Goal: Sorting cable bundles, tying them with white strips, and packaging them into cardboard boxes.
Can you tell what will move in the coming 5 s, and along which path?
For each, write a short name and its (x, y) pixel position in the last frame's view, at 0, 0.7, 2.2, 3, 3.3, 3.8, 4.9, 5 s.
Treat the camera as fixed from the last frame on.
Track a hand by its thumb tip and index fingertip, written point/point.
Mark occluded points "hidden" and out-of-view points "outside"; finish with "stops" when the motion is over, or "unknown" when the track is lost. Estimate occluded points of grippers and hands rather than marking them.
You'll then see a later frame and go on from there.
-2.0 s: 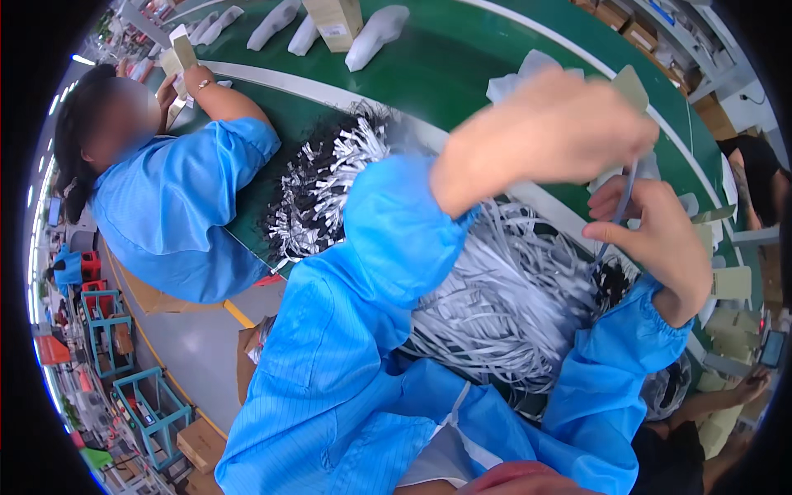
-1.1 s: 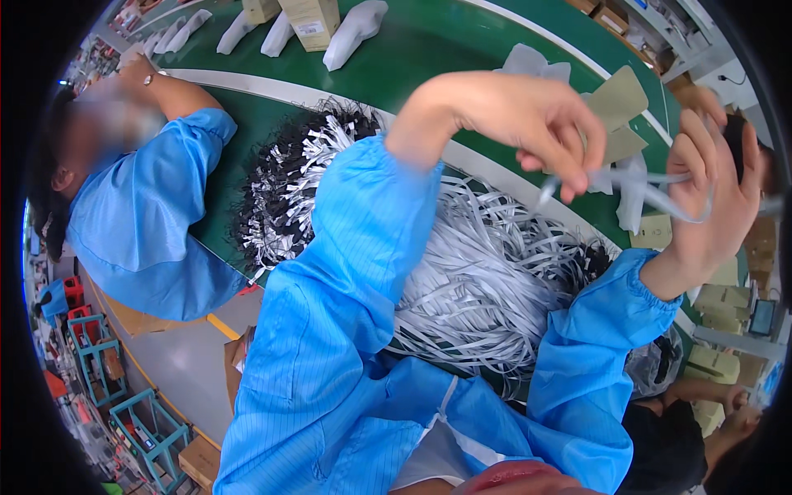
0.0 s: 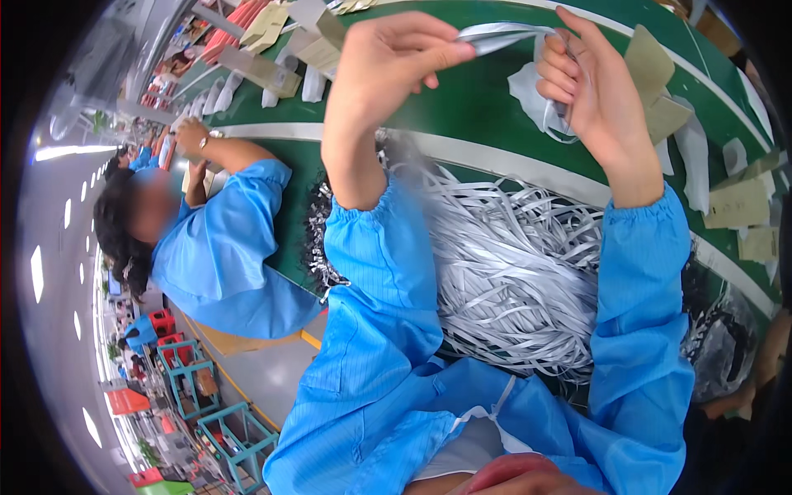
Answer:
silver-white strap with black end: (514, 32) (585, 99) hidden (551, 107) (563, 108) hidden hidden hidden
left hand: (463, 47)/(459, 41) (558, 80)/(553, 27) (515, 69)/(509, 78) (536, 87)/(531, 102) (546, 98)/(537, 112) unknown
right hand: (553, 27)/(540, 47) (625, 26)/(620, 47) (525, 95)/(507, 100) (570, 82)/(555, 84) (576, 78)/(567, 84) outside outside outside

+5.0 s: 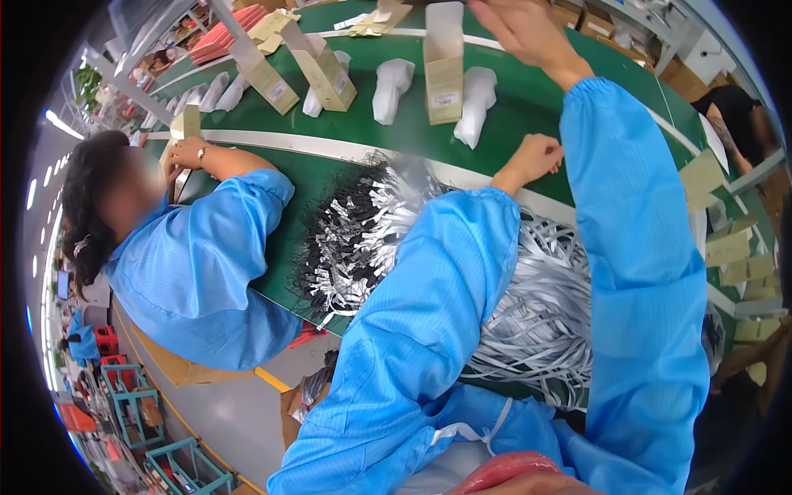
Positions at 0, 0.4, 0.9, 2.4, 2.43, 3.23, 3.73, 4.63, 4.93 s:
silver-white strap with black end: hidden hidden hidden (564, 186) (562, 185) (579, 145) (560, 45) (561, 162) (523, 133)
left hand: (564, 148)/(561, 152) (563, 149)/(555, 153) (558, 222)/(549, 213) (541, 146)/(546, 143) (536, 139)/(541, 137) (530, 118)/(524, 116) (563, 244)/(581, 235) (545, 158)/(538, 174) (542, 136)/(548, 158)
right hand: (474, 12)/(486, 16) (586, 119)/(578, 140) (596, 121)/(584, 141) (519, 147)/(498, 123) (521, 140)/(496, 116) (595, 159)/(600, 173) (595, 84)/(576, 87) (553, 166)/(573, 156) (536, 139)/(543, 144)

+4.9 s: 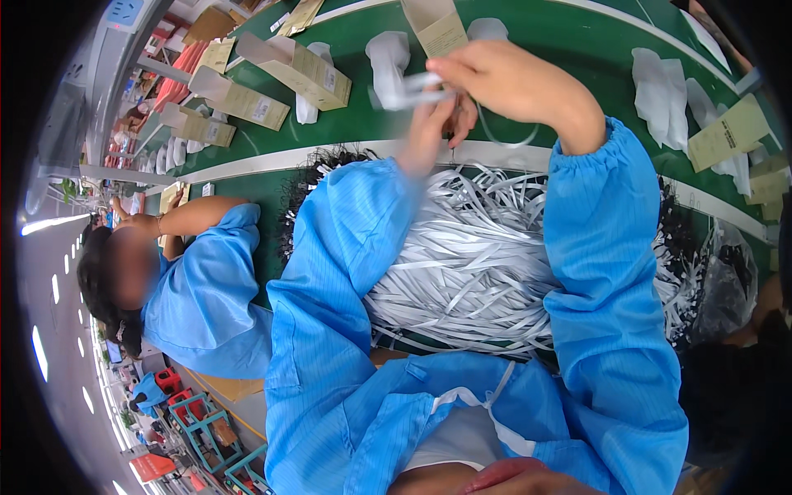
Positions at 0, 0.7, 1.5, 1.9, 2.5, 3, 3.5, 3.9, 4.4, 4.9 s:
silver-white strap with black end: (423, 89) (503, 78) (443, 75) (402, 64) (418, 36) (449, 43) (482, 17) (561, 11) (576, 14) (589, 42)
open tan cardboard box: (437, 27) (437, 27) (437, 27) (437, 27) (437, 27) (437, 27) (493, 38) (519, 45) (528, 53) (618, 45)
left hand: (449, 82)/(470, 102) (478, 124)/(463, 142) (406, 83)/(430, 99) (437, 109)/(435, 91) (438, 99)/(450, 109) (450, 92)/(458, 116) (424, 80)/(440, 103) (452, 88)/(459, 113) (458, 90)/(461, 116) (402, 82)/(401, 83)
right hand: (430, 93)/(454, 91) outside (401, 80)/(451, 84) (360, 67)/(410, 78) (405, 17)/(408, 35) (410, 17)/(446, 49) (432, 12)/(457, 18) outside (543, 9)/outside outside

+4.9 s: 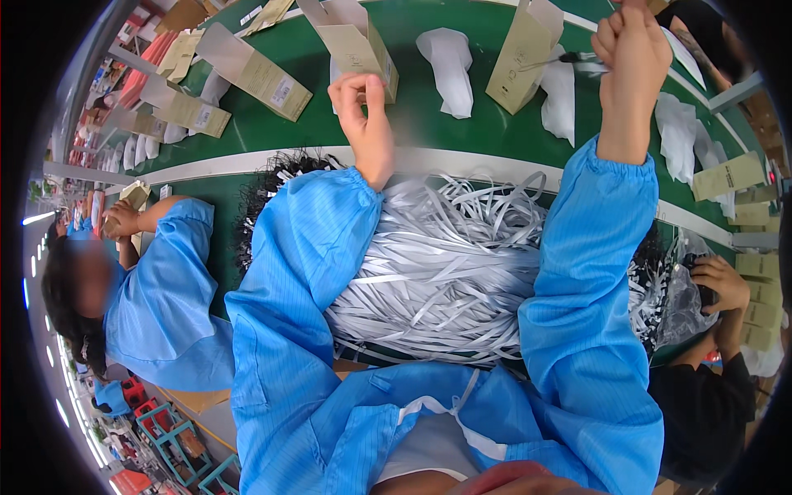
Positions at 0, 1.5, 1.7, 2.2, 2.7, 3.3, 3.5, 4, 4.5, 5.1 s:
silver-white strap with black end: (579, 58) (562, 46) (541, 52) (544, 44) hidden hidden hidden hidden hidden hidden
silver-white strap with black end: hidden hidden hidden hidden hidden hidden hidden (444, 145) (449, 124) (486, 104)
open tan cardboard box: (356, 47) (465, 60) (465, 59) (473, 65) (466, 84) (492, 66) (485, 68) (512, 51) stops
left hand: (377, 82)/(375, 83) (446, 111)/(409, 53) (447, 115)/(417, 54) (455, 125)/(429, 58) (460, 129)/(433, 62) (464, 153)/(466, 147) (469, 177)/(471, 175) (441, 114)/(446, 110) (416, 91)/(425, 84) (444, 116)/(436, 169)
right hand: (656, 10)/(630, 10) (680, 32)/(653, 48) (693, 42)/(636, 53) (658, 26)/(626, 40) (455, 15)/(461, 22) (502, 42)/(499, 22) (496, 6)/outside (438, 109)/(451, 87) (427, 138)/(440, 133) outside

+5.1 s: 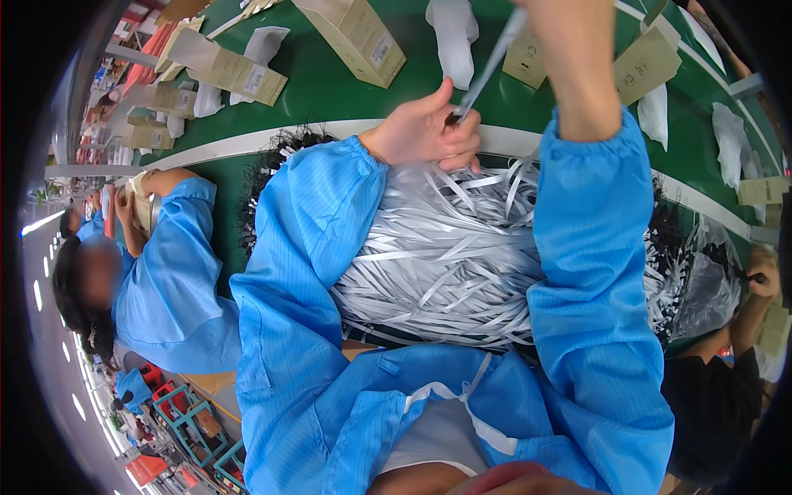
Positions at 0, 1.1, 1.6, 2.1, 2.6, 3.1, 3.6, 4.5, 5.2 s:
silver-white strap with black end: (488, 68) (469, 32) (447, 34) outside outside (450, 17) (434, 47) hidden hidden
open tan cardboard box: (359, 40) (359, 40) (359, 40) (359, 40) (448, 41) (427, 38) (436, 33) (459, 48) (536, 36)
left hand: (446, 84)/(440, 141) (431, 72)/(450, 72) (429, 75)/(451, 76) (429, 60)/(367, 30) (464, 88)/(418, 31) (467, 88)/(413, 34) (452, 81)/(398, 30) (466, 86)/(434, 44) (480, 146)/(480, 146)
right hand: outside (457, 61)/(477, 58) outside outside outside outside outside outside outside

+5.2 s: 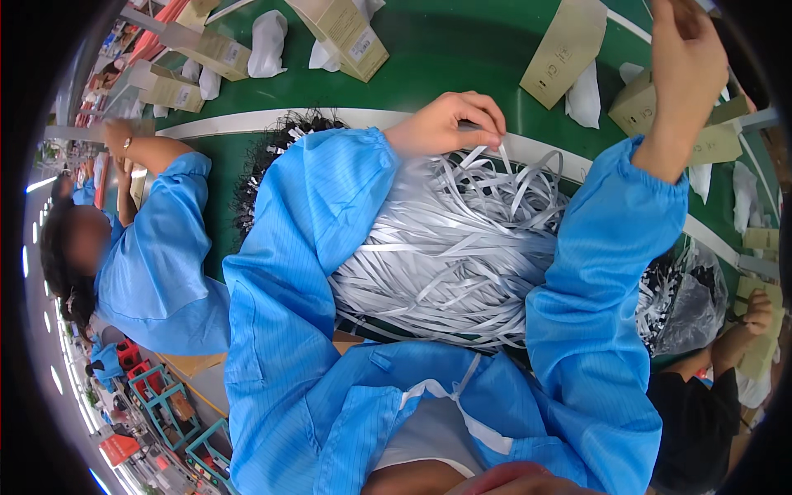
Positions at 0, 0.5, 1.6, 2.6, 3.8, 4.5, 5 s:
silver-white strap with black end: (505, 156) (460, 111) (500, 31) (571, 50) (469, 50) (555, 42) (583, 58)
open tan cardboard box: (343, 36) (343, 36) (343, 36) (343, 36) (343, 36) (343, 36) (462, 34)
left hand: (493, 151)/(493, 151) (476, 87)/(482, 86) (489, 93)/(496, 60) (531, 176)/(553, 168) (470, 76)/(480, 79) (459, 85)/(443, 71) (485, 83)/(426, 14)
right hand: outside (445, 52)/(484, 43) outside/(518, 21) outside (440, 35)/(468, 42) outside/(551, 0) outside/(604, 13)

